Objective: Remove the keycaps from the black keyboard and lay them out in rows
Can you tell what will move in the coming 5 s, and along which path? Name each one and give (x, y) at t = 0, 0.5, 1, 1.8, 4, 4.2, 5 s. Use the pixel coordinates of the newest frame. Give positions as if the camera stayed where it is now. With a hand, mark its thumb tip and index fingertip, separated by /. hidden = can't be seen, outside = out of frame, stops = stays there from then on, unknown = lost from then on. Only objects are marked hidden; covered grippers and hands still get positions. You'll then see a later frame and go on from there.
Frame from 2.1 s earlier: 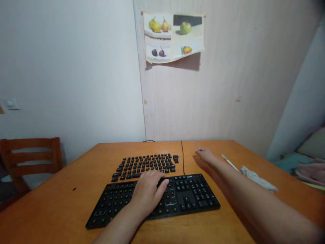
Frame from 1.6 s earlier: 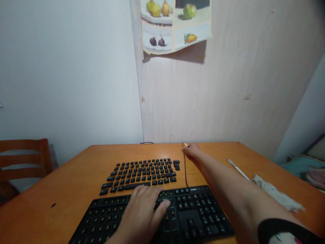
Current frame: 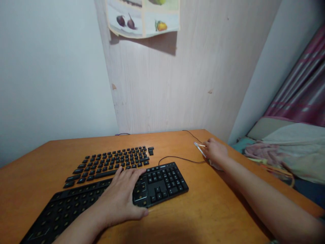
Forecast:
wire keycap puller: (202, 146) (194, 168) (207, 191) (204, 172) (178, 133) (180, 127) (242, 112)
black keyboard cable: (204, 160) (199, 169) (207, 198) (210, 172) (185, 148) (182, 141) (233, 113)
left hand: (142, 210)/(146, 173) (144, 208)/(144, 169) (147, 214)/(148, 175) (148, 218)/(147, 173) (147, 211)/(146, 173) (147, 210)/(146, 173) (148, 207)/(146, 173)
right hand: (202, 148)/(203, 148) (201, 171)/(195, 173) (212, 201)/(210, 204) (204, 179)/(200, 178) (174, 135)/(176, 134) (174, 129)/(176, 129) (238, 113)/(243, 112)

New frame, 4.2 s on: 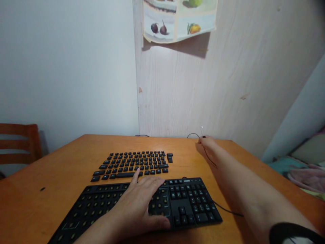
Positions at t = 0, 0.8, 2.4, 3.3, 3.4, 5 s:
wire keycap puller: (203, 134) (303, 126) (184, 154) (185, 154) (185, 154) hidden
black keyboard cable: (205, 150) (287, 125) (185, 158) (186, 160) (186, 159) outside
left hand: (167, 228)/(165, 182) (168, 224)/(165, 182) (148, 150)/(147, 150) unknown
right hand: (196, 136)/(197, 135) (295, 126)/(305, 126) (182, 164)/(187, 165) stops

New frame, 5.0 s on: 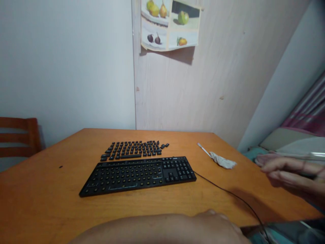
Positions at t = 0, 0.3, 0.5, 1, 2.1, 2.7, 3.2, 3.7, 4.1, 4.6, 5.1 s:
wire keycap puller: hidden hidden (204, 135) (174, 139) (166, 143) (167, 143) (167, 143) (167, 143) (166, 143) (165, 143) (170, 139)
black keyboard cable: (238, 197) (175, 159) stops
left hand: outside (192, 177)/(195, 176) (157, 144)/(158, 144) (135, 141)/(136, 143) (136, 143)/(136, 144) stops

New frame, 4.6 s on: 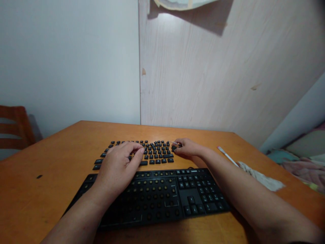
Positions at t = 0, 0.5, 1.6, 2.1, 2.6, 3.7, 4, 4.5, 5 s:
wire keycap puller: (177, 144) (183, 139) (183, 142) (183, 140) (183, 142) (180, 139) (179, 139) (180, 139) (176, 136)
black rectangular Backspace keycap: hidden (180, 148) (179, 146) (179, 146) (178, 146) (175, 144) stops
left hand: (143, 151)/(143, 151) (143, 151)/(143, 151) (143, 151)/(142, 150) (142, 151)/(141, 150) (142, 150)/(142, 150) (143, 151)/(142, 151) (142, 151)/(141, 150) (139, 149)/(139, 149) (131, 144)/(132, 146)
right hand: (178, 152)/(175, 150) (181, 147)/(177, 143) (180, 150)/(180, 148) (180, 148)/(178, 143) (181, 148)/(177, 145) (179, 146)/(177, 147) (177, 146)/(176, 147) (178, 145)/(176, 143) (174, 142)/(171, 141)

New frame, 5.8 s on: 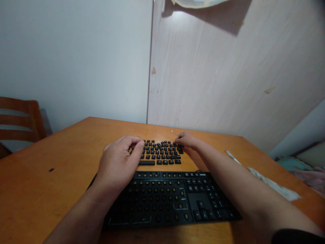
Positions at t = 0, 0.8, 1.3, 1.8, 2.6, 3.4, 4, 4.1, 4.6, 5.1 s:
wire keycap puller: (177, 135) (178, 134) (179, 135) (171, 133) (159, 135) (160, 135) (160, 135) (160, 135) (156, 135) (155, 137)
right hand: (175, 143)/(177, 145) (174, 143)/(177, 144) (176, 143)/(178, 145) (170, 141)/(169, 142) (160, 144)/(160, 144) (159, 143)/(159, 143) (159, 143)/(160, 142) (159, 142)/(160, 142) (157, 144)/(157, 144) (157, 145)/(157, 145)

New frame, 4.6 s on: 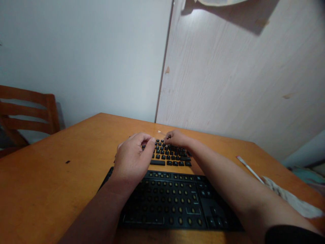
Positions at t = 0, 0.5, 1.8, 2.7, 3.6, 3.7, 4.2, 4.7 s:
wire keycap puller: (166, 135) (165, 136) (174, 134) (174, 135) (170, 137) stops
right hand: (166, 144)/(166, 144) (167, 145)/(166, 145) (174, 142)/(173, 142) (172, 143)/(172, 143) (170, 145)/(170, 146) (170, 146)/(170, 146) (169, 145)/(170, 145) (169, 142)/(170, 143)

